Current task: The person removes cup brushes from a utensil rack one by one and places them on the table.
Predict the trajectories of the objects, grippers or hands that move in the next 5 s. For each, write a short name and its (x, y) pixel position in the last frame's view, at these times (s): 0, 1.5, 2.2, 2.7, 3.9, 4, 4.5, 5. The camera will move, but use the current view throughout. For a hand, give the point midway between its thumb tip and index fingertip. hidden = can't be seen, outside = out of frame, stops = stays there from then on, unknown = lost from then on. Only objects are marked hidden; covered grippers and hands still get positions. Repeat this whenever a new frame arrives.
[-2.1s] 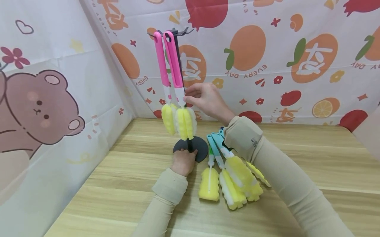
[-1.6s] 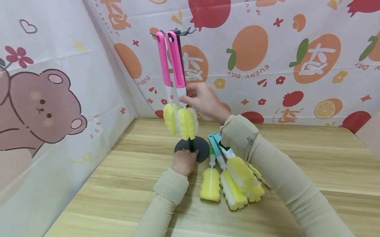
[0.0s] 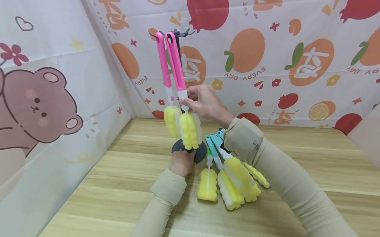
pink-handled yellow sponge cup brush: (182, 94) (185, 90) (195, 94) (200, 95) (211, 100) (211, 100) (213, 104) (216, 106)
right hand: (170, 100) (175, 100) (184, 101) (189, 101) (198, 104) (199, 104) (200, 106) (202, 108)

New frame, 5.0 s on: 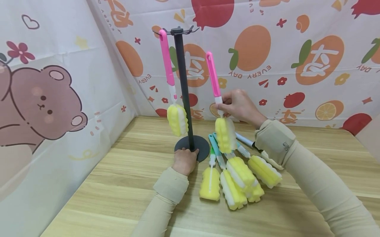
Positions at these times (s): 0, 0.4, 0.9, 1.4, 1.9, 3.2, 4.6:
pink-handled yellow sponge cup brush: (220, 105) (221, 107) (224, 110) (228, 114) (232, 113) (241, 117) (243, 130)
right hand: (206, 107) (208, 108) (211, 111) (216, 114) (219, 113) (228, 115) (229, 127)

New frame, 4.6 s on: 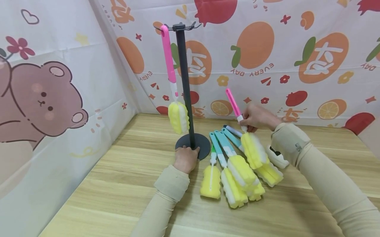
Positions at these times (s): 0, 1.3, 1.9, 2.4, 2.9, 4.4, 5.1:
pink-handled yellow sponge cup brush: (244, 128) (245, 145) (243, 149) (243, 152) stops
right hand: (230, 126) (229, 141) (228, 147) (229, 149) (229, 147) (223, 123) (214, 114)

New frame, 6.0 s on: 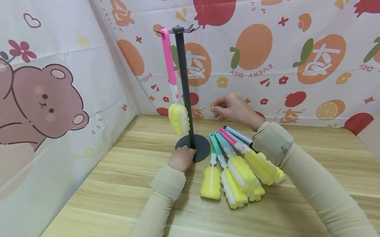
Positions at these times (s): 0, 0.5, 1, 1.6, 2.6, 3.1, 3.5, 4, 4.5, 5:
pink-handled yellow sponge cup brush: (173, 85) (173, 85) (173, 85) (173, 85) (174, 85) (173, 81) (174, 85) (177, 87) (187, 91) (195, 92)
right hand: (201, 110) (193, 107) (179, 98) (170, 93) (166, 98) (167, 95) (169, 98) (172, 100) (181, 103) (189, 104)

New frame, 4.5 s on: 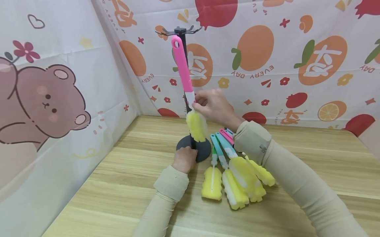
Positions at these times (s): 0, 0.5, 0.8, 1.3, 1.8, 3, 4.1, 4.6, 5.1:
pink-handled yellow sponge cup brush: (189, 92) (197, 93) (203, 93) (211, 94) (218, 100) (232, 108) (240, 115) (242, 118) (247, 122)
right hand: (183, 104) (190, 104) (197, 104) (206, 105) (213, 108) (224, 111) (234, 119) (236, 120) (241, 124)

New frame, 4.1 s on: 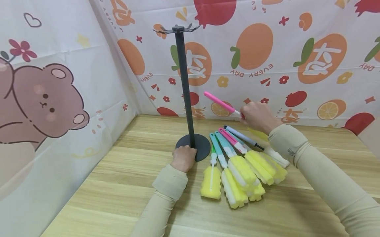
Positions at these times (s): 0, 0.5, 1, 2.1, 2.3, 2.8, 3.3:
pink-handled yellow sponge cup brush: (239, 115) (241, 117) (246, 121) (254, 126) (255, 128) (255, 132) (254, 134)
right hand: (233, 118) (235, 119) (240, 123) (247, 127) (249, 128) (247, 132) (245, 135)

